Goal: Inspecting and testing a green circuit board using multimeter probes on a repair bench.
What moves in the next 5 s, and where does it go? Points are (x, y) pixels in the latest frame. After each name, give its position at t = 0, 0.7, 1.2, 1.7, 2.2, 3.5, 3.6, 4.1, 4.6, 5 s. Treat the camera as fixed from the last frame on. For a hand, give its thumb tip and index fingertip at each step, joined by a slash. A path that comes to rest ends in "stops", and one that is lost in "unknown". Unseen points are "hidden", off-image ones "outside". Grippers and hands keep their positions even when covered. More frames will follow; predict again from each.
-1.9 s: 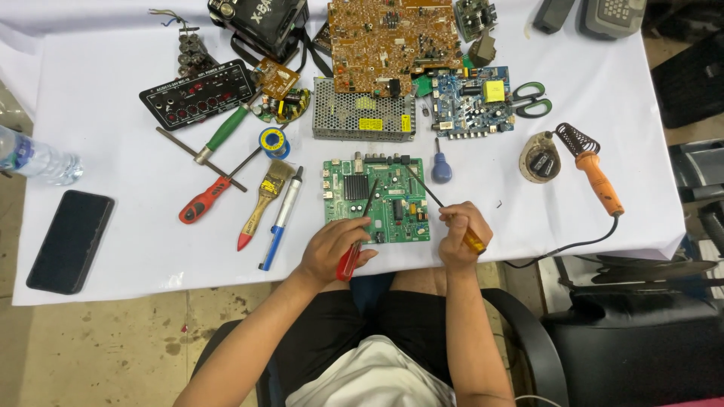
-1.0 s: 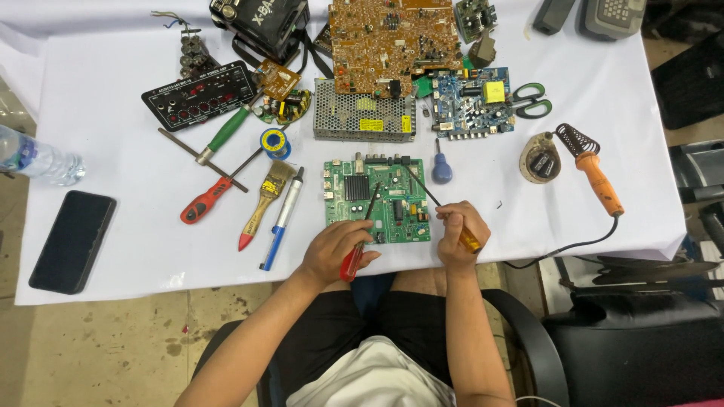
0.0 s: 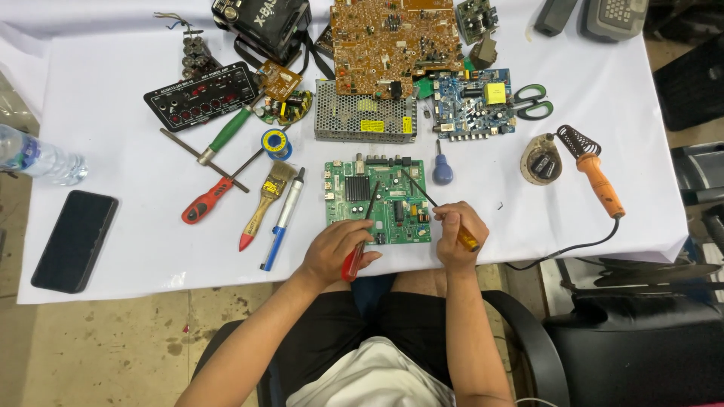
amber-handled screwdriver: (446, 215) (446, 215) (450, 224) (446, 215) (453, 227) (455, 218) (461, 204) (458, 198) stops
right hand: (456, 208)/(435, 214) (457, 208)/(435, 214) (467, 219)/(442, 223) (459, 209)/(436, 215) (470, 220)/(444, 228) (473, 210)/(446, 216) (480, 197)/(452, 204) (497, 208)/(449, 201) (498, 212)/(449, 200) (497, 215)/(450, 202)

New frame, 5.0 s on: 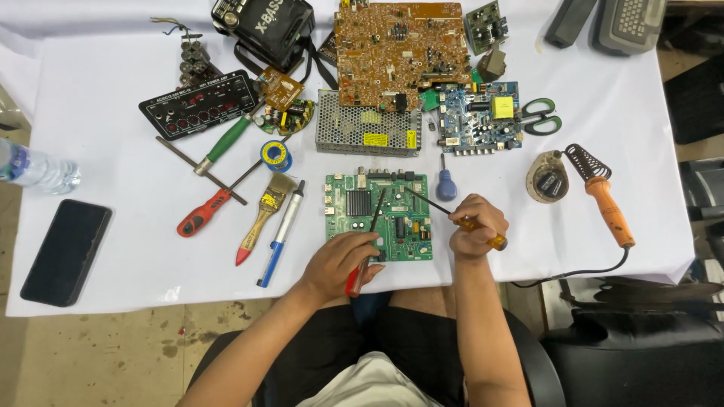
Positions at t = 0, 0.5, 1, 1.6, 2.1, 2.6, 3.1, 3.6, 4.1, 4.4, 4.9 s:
amber-handled screwdriver: (459, 219) (460, 219) (476, 204) (451, 233) (432, 243) stops
right hand: (501, 240)/(452, 221) (498, 234)/(453, 222) (525, 209)/(470, 206) (431, 226)/(440, 225) (424, 281)/(421, 247) (418, 261)/(422, 253) (437, 266)/(432, 261) (443, 266)/(433, 262) (443, 266)/(432, 263) (440, 263)/(431, 261) (446, 264)/(434, 262)

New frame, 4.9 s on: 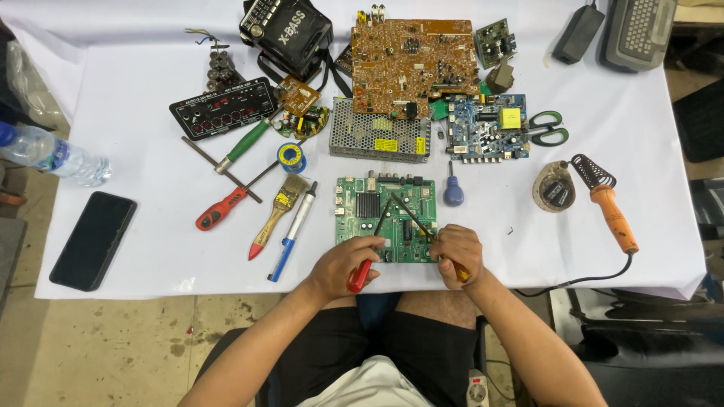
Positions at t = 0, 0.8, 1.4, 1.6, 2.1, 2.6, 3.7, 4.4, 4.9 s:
right hand: (443, 264)/(433, 264) (445, 267)/(433, 264) (449, 267)/(434, 263) (445, 268)/(432, 263) (445, 272)/(432, 264) (442, 273)/(431, 266) (428, 282)/(421, 267) (429, 278)/(422, 263) (428, 274)/(423, 261)

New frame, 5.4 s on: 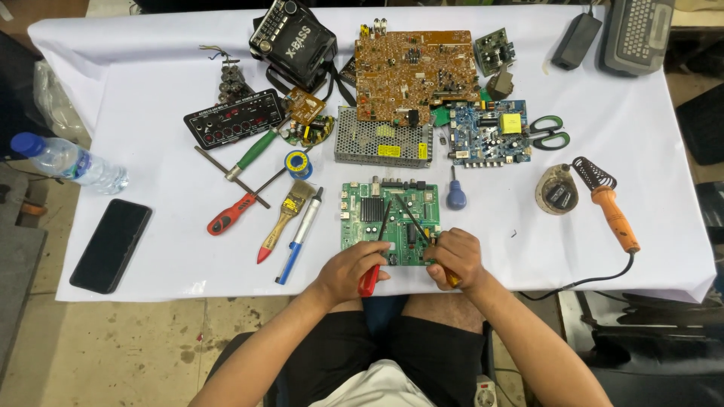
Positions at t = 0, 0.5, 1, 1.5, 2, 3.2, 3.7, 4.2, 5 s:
red-handled screwdriver: (376, 262) (370, 268) (371, 264) (373, 260) (374, 262) (373, 259) (369, 255) (330, 234) (311, 229)
left hand: (392, 275)/(385, 259) (380, 293)/(377, 266) (385, 286)/(378, 262) (387, 280)/(381, 257) (387, 282)/(383, 257) (383, 285)/(381, 256) (382, 278)/(377, 253) (316, 249)/(324, 232) (311, 221)/(313, 222)
right hand: (429, 269)/(426, 262) (427, 267)/(428, 262) (430, 278)/(426, 268) (428, 278)/(426, 268) (427, 271)/(426, 265) (430, 265)/(429, 263) (429, 258)/(430, 251) (427, 251)/(431, 244) (432, 236)/(420, 235)

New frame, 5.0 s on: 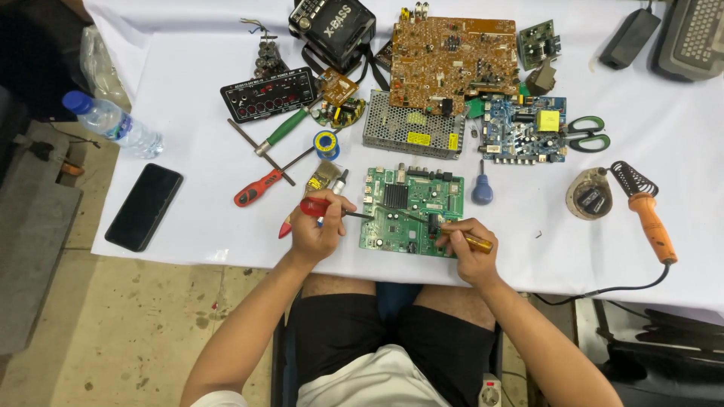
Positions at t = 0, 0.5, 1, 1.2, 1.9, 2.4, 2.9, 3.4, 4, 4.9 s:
red-handled screwdriver: (334, 210) (335, 212) (335, 218) (335, 218) (335, 219) (335, 247) (344, 258) (334, 252) (329, 251) (327, 258)
left hand: (334, 202)/(336, 204) (336, 204)/(340, 206) (337, 208)/(338, 213) (338, 210)/(340, 213) (345, 214)/(344, 215) (343, 252)/(340, 247) (362, 255)/(359, 250) (352, 251)/(348, 251) (340, 251)/(343, 256) (338, 260)/(335, 266)
right hand: (453, 230)/(441, 227) (449, 234)/(440, 235) (447, 235)/(437, 237) (447, 236)/(437, 237) (445, 233)/(436, 233) (445, 232)/(435, 232) (441, 235)/(435, 235) (440, 235)/(434, 234) (441, 234)/(433, 235) (444, 240)/(436, 241)

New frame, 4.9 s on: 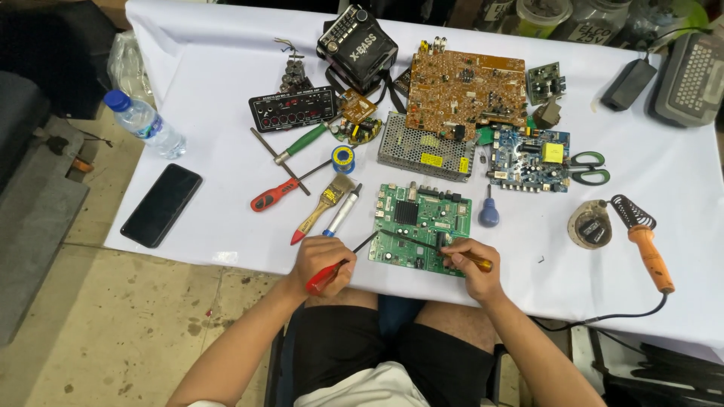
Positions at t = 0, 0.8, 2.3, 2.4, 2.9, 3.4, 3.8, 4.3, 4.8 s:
red-handled screwdriver: (342, 262) (340, 270) (385, 260) (387, 264) (393, 282) (392, 289) (391, 293) stops
amber-handled screwdriver: (445, 250) (448, 254) (497, 240) (499, 239) (503, 250) (482, 279) (489, 289) (500, 288) (506, 288)
left hand: (353, 265)/(349, 271) (355, 270)/(347, 278) (400, 260)/(398, 266) (402, 266)/(400, 271) (412, 288)/(404, 281) (411, 296)/(402, 289) (407, 302)/(399, 295) (408, 309)/(398, 301) (404, 307)/(395, 302)
right hand: (453, 255)/(445, 255) (458, 258)/(449, 258) (561, 238)/(503, 238) (565, 239)/(505, 239) (566, 247)/(506, 251) (484, 297)/(468, 283) (497, 299)/(475, 291) (516, 289)/(490, 293) (518, 284)/(497, 293)

